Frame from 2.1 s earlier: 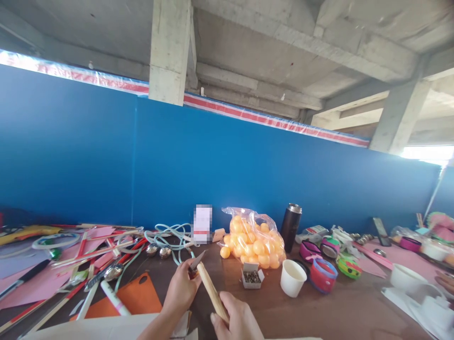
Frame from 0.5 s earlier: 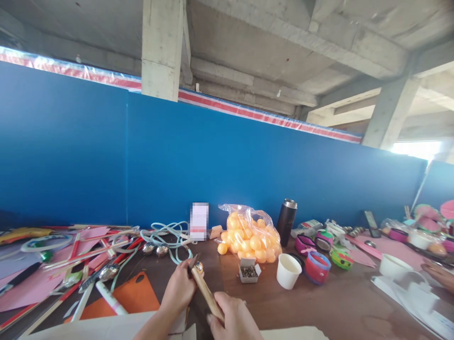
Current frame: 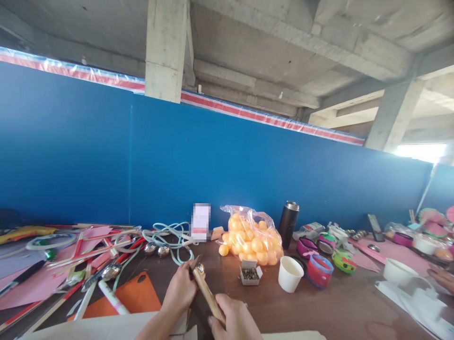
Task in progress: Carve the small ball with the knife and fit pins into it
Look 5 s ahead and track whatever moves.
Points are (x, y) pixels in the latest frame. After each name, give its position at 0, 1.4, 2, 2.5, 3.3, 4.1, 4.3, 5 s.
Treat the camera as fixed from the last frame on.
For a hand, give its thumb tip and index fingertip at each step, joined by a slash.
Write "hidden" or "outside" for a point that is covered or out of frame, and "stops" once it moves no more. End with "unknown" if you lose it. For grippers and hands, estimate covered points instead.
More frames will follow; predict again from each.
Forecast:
small hammer with wooden handle: (207, 293) (207, 293) (206, 292) (206, 293) (206, 293) (215, 280) (216, 277) (216, 275)
orange ball studded with silver pins: (200, 271) (200, 271) (200, 271) (200, 271) (200, 272) (194, 264) stops
left hand: (200, 272)/(199, 263) (200, 273)/(200, 266) (199, 273)/(199, 265) (200, 274)/(200, 265) (199, 273)/(200, 265) (198, 264)/(194, 256) stops
right hand: (219, 320)/(217, 318) (218, 322)/(217, 318) (219, 321)/(218, 317) (218, 321)/(217, 318) (219, 321)/(217, 317) (224, 303)/(221, 303) (223, 303)/(220, 302) (223, 300)/(220, 295)

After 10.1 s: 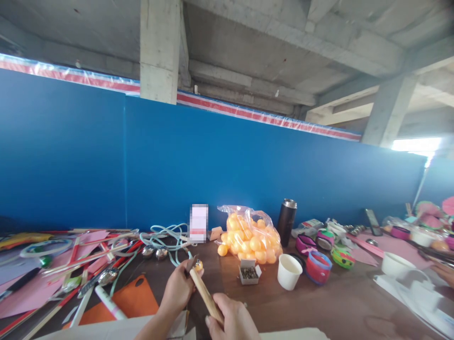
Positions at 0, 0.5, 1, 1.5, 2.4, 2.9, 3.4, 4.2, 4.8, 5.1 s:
small hammer with wooden handle: (204, 292) (203, 292) (204, 293) (204, 292) (204, 293) (205, 293) (206, 294) (209, 283) (214, 276) (216, 274)
right hand: (215, 321)/(214, 316) (216, 321)/(215, 317) (215, 321)/(214, 316) (216, 321)/(215, 317) (216, 323)/(214, 317) (217, 322)/(216, 318) (217, 322)/(217, 319) (217, 309)/(214, 306) (223, 303)/(218, 295) (223, 301)/(219, 291)

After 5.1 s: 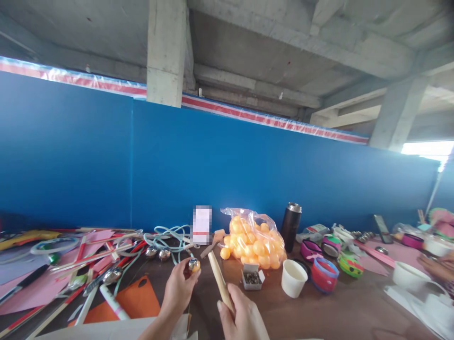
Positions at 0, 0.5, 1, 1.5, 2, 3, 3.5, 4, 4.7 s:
small hammer with wooden handle: (219, 277) (216, 287) (204, 296) stops
right hand: (226, 306)/(222, 295) (219, 310)/(220, 308) unknown

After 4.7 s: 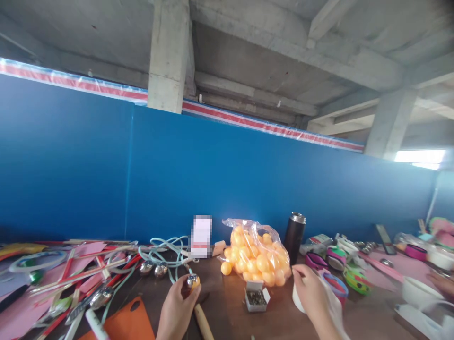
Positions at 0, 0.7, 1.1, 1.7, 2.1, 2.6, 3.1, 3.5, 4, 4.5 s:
orange ball studded with silver pins: (193, 280) (194, 283) (193, 283) (204, 284) (216, 294) (229, 310) (228, 309) (230, 310) (232, 312) (234, 316)
small silver pin: hidden hidden hidden (244, 289) (235, 294) hidden hidden hidden hidden hidden
left hand: (197, 285)/(194, 279) (197, 287)/(194, 279) (197, 286)/(194, 278) (205, 291)/(202, 275) (218, 302)/(215, 281) (237, 324)/(234, 297) (236, 324)/(234, 298) (234, 322)/(234, 296) (238, 327)/(237, 297) (240, 329)/(241, 298)
right hand: (295, 273)/(290, 273) (262, 295)/(258, 298) (258, 288)/(257, 293) (247, 285)/(245, 285) (240, 291)/(238, 289) (235, 293)/(232, 295) (234, 294)/(231, 295) (233, 295)/(230, 300) (235, 295)/(235, 300) (237, 291)/(235, 299)

